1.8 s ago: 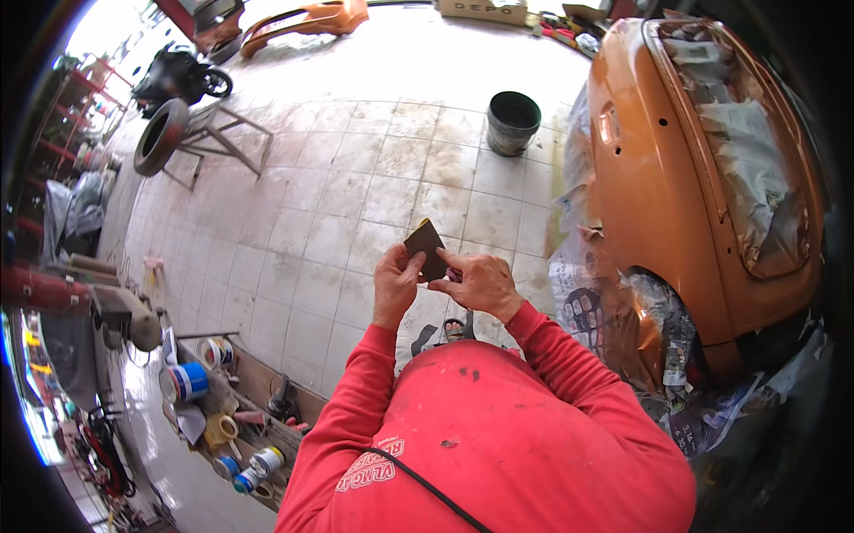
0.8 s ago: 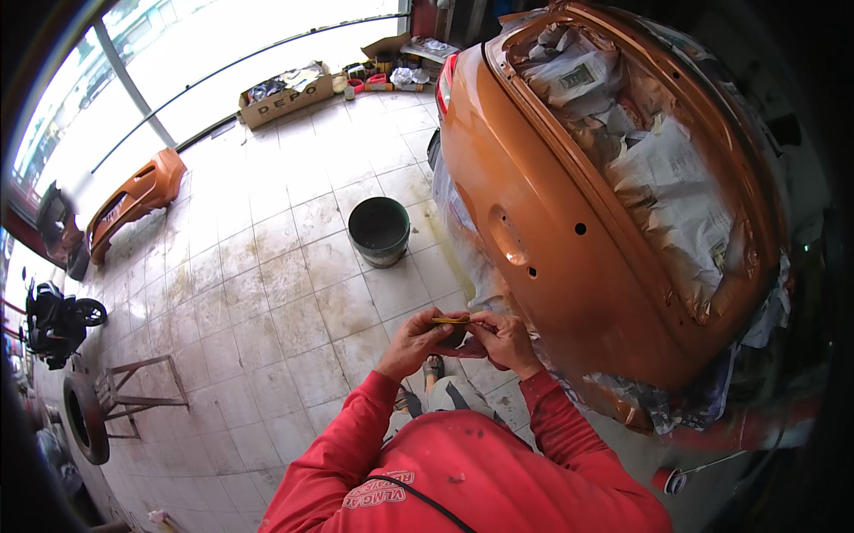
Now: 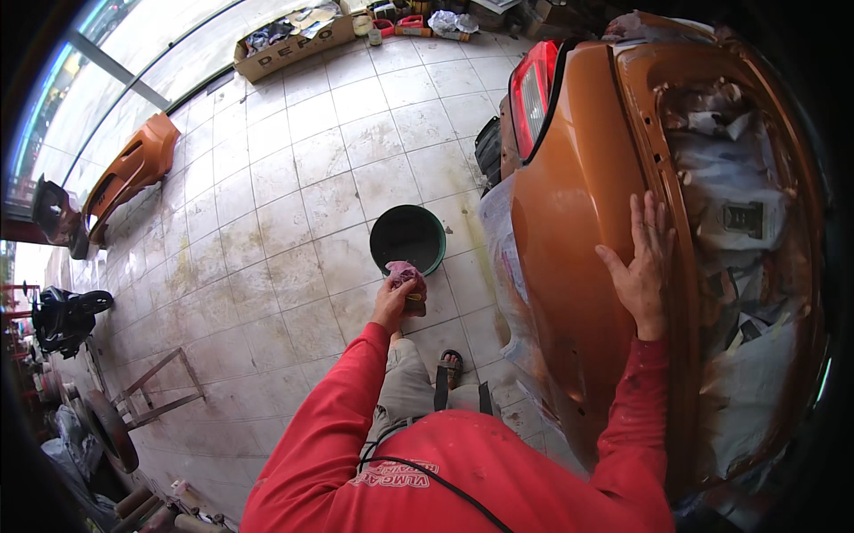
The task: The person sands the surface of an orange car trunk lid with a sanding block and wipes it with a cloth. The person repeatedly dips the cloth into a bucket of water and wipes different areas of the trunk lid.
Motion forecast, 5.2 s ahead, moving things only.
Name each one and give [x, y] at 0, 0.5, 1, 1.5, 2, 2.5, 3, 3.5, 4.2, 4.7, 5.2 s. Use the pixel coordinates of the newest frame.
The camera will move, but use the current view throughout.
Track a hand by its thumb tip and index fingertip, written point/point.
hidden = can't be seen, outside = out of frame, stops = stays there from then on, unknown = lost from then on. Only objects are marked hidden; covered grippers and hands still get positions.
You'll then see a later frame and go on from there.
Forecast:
dark sanding block: [414, 304] [429, 286] [448, 263] [472, 233] [429, 118] [455, 177] [559, 76] [569, 104] [485, 92] [451, 155] [440, 187]
pink-purple cloth: [404, 276] [415, 269] [412, 272] [489, 193] [598, 132] [615, 72] [639, 80] [630, 88] [510, 426] [519, 378] [497, 452]
orange car trunk lid: [614, 286] [614, 286] [614, 286] [614, 286] [614, 286] [614, 286] [614, 286] [614, 286] [614, 286] [575, 292] [608, 341]
left hand: [414, 282]/[410, 275] [415, 273]/[405, 267] [413, 277]/[412, 276] [490, 206]/[491, 192] [430, 114]/[435, 101] [463, 161]/[474, 157] [604, 118]/[598, 84] [604, 160]/[603, 111] [528, 107]/[524, 81] [476, 191]/[486, 155] [461, 260]/[493, 205]
right hand: [603, 247]/[637, 195] [612, 279]/[672, 228] [610, 289]/[674, 235] [521, 190]/[553, 186] [582, 150]/[602, 114] [617, 78]/[618, 64] [632, 92]/[647, 86] [625, 88]/[631, 80] [531, 433]/[530, 430] [535, 380]/[537, 377] [525, 466]/[517, 450]

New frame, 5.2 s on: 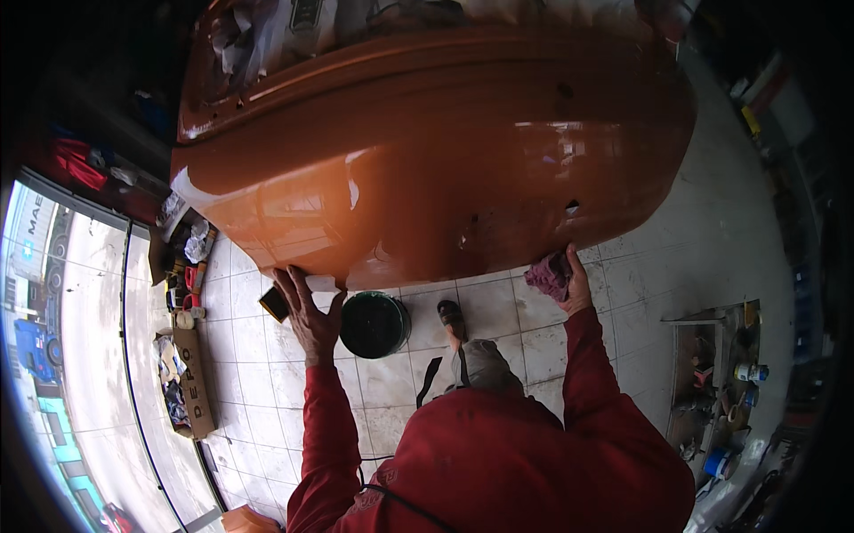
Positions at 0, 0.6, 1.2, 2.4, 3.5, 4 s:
dark sanding block: [276, 302] [82, 398] hidden [425, 447] [410, 437] [408, 462]
pink-purple cloth: [548, 276] [690, 267] [500, 330] [408, 427] [392, 417] [390, 441]
orange car trunk lid: [454, 153] [408, 118] hidden hidden hidden hidden
masking newspaper sheet: [283, 237] [283, 237] [283, 237] [413, 217] [404, 214] [415, 241]
left hand: [343, 293]/[292, 265] [150, 379]/[73, 295] [184, 356]/[140, 325] [424, 426]/[408, 418] [409, 417]/[392, 407] [406, 443]/[391, 435]
right hand: [569, 246]/[551, 254] [725, 238]/[700, 209] [489, 298]/[488, 305] [476, 249]/[483, 239] [460, 231]/[456, 211] [475, 222]/[479, 206]

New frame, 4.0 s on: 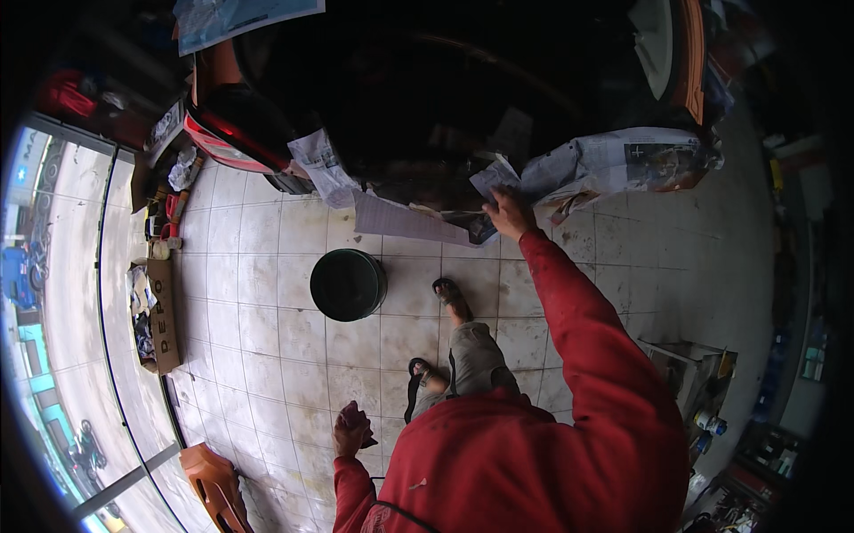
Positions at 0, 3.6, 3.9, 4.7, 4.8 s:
dark sanding block: [366, 440] [374, 438] [375, 430] [379, 407] [375, 411]
pink-purple cloth: [351, 416] [361, 418] [363, 419] [369, 385] [363, 389]
orange car trunk lid: hidden hidden hidden [461, 136] [435, 124]
masking newspaper sheet: [414, 221] [403, 240] stops
left hand: [367, 421]/[352, 409] [375, 420]/[369, 416] [378, 420]/[372, 418] [385, 393]/[375, 385] [382, 396]/[373, 389]

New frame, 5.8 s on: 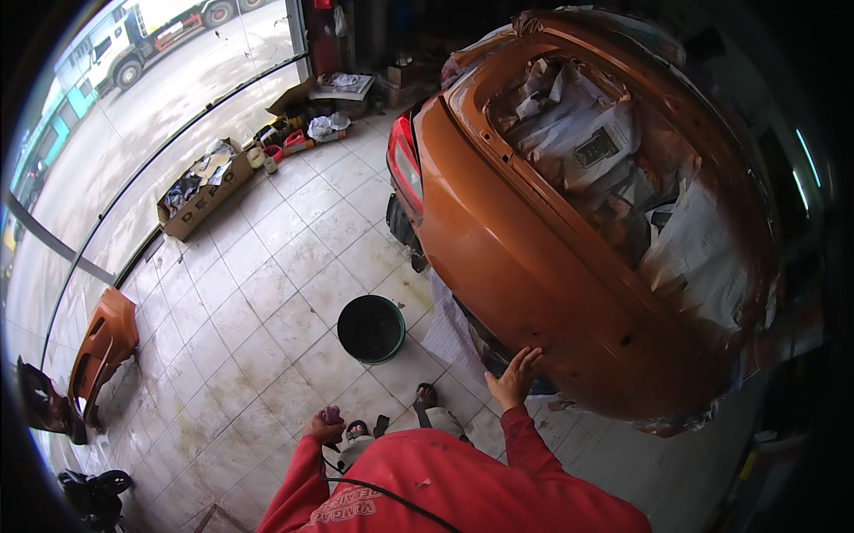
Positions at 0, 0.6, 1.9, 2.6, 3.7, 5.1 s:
dark sanding block: hidden hidden [265, 325] [270, 320] hidden [411, 251]
pink-purple cloth: [331, 414] [326, 417] [268, 304] [275, 300] [362, 330] [426, 229]
orange car trunk lid: [554, 273] [556, 281] [536, 251] stops
left hand: [344, 427]/[337, 420] [342, 425]/[329, 418] [273, 309]/[266, 304] [280, 307]/[277, 304] [372, 334]/[362, 331] [408, 234]/[383, 209]
right hand: [488, 372]/[530, 347] [498, 371]/[532, 342] [461, 225]/[492, 184] [415, 120]/[452, 100] [480, 202]/[468, 159] [425, 208]/[425, 203]

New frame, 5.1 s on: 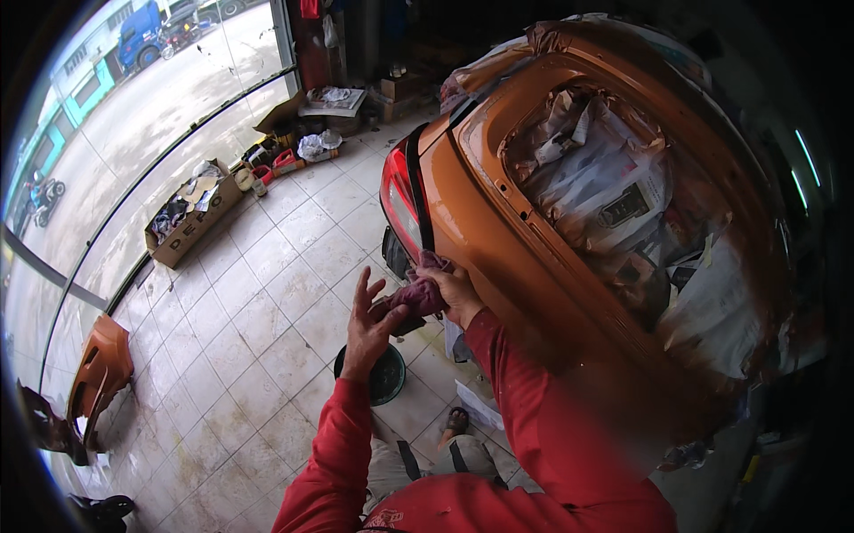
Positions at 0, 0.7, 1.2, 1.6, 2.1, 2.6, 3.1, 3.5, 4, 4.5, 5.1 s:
dark sanding block: [404, 321] [409, 243] [435, 198] [450, 225] [424, 210] [405, 175] [429, 147] [420, 158] [426, 172] [410, 171] [424, 206]
pink-purple cloth: [420, 293] [453, 156] [470, 120] [462, 117] [460, 117] [461, 119] stops
left hand: [401, 305]/[370, 270] [405, 232]/[400, 204] [489, 214]/[456, 182] [503, 256]/[476, 215] [475, 220]/[442, 193] [453, 174]/[417, 157] [480, 145]/[438, 133] [470, 153]/[432, 144] [466, 185]/[442, 163] [455, 179]/[432, 159] [473, 218]/[438, 196]
right hand: [418, 268]/[417, 258] [464, 156]/[458, 139] [481, 122]/[485, 109] [475, 118]/[477, 105] [477, 117]/[478, 103] [474, 118]/[478, 105] [477, 119]/[479, 104] stops

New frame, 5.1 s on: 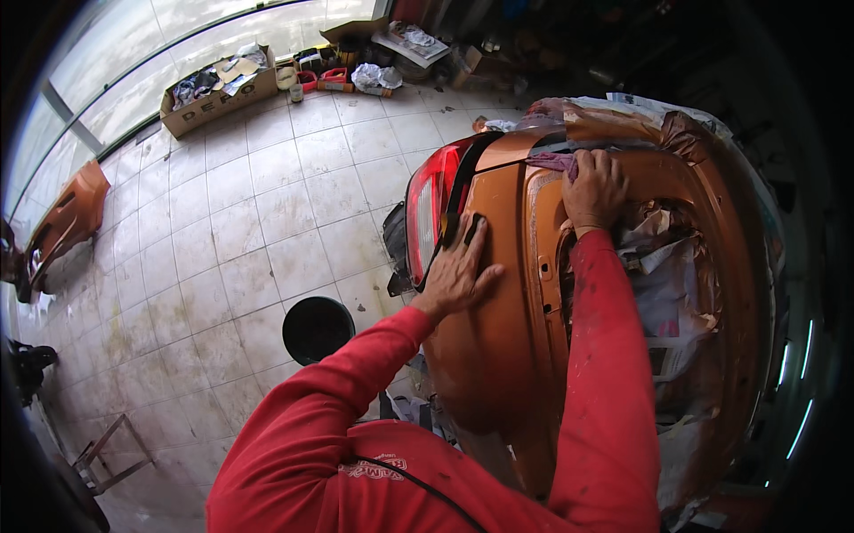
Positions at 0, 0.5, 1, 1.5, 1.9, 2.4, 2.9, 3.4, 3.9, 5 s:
dark sanding block: [458, 228] [472, 267] [476, 278] [492, 305] [458, 261] [454, 256] [465, 183] [482, 173] [401, 297] [391, 292]
pink-purple cloth: [552, 163] [552, 163] [555, 162] [556, 162] [558, 162] [556, 163] [554, 161] [552, 161] [551, 159] [527, 381]
left hand: [500, 270]/[477, 223] [509, 325]/[500, 266] [503, 324]/[507, 275] [510, 360]/[521, 311] [502, 299]/[482, 251] [494, 297]/[474, 247] [523, 203]/[489, 169] [539, 200]/[502, 167] [413, 316]/[410, 286] [385, 297]/[393, 285]
right hand: [569, 168]/[579, 158] [569, 172]/[579, 162] [571, 170]/[581, 160] [573, 169]/[581, 160] [571, 169]/[582, 159] [572, 170]/[582, 160] [573, 166]/[582, 154] [566, 168]/[576, 156] [559, 161]/[571, 151] [524, 386]/[540, 374]

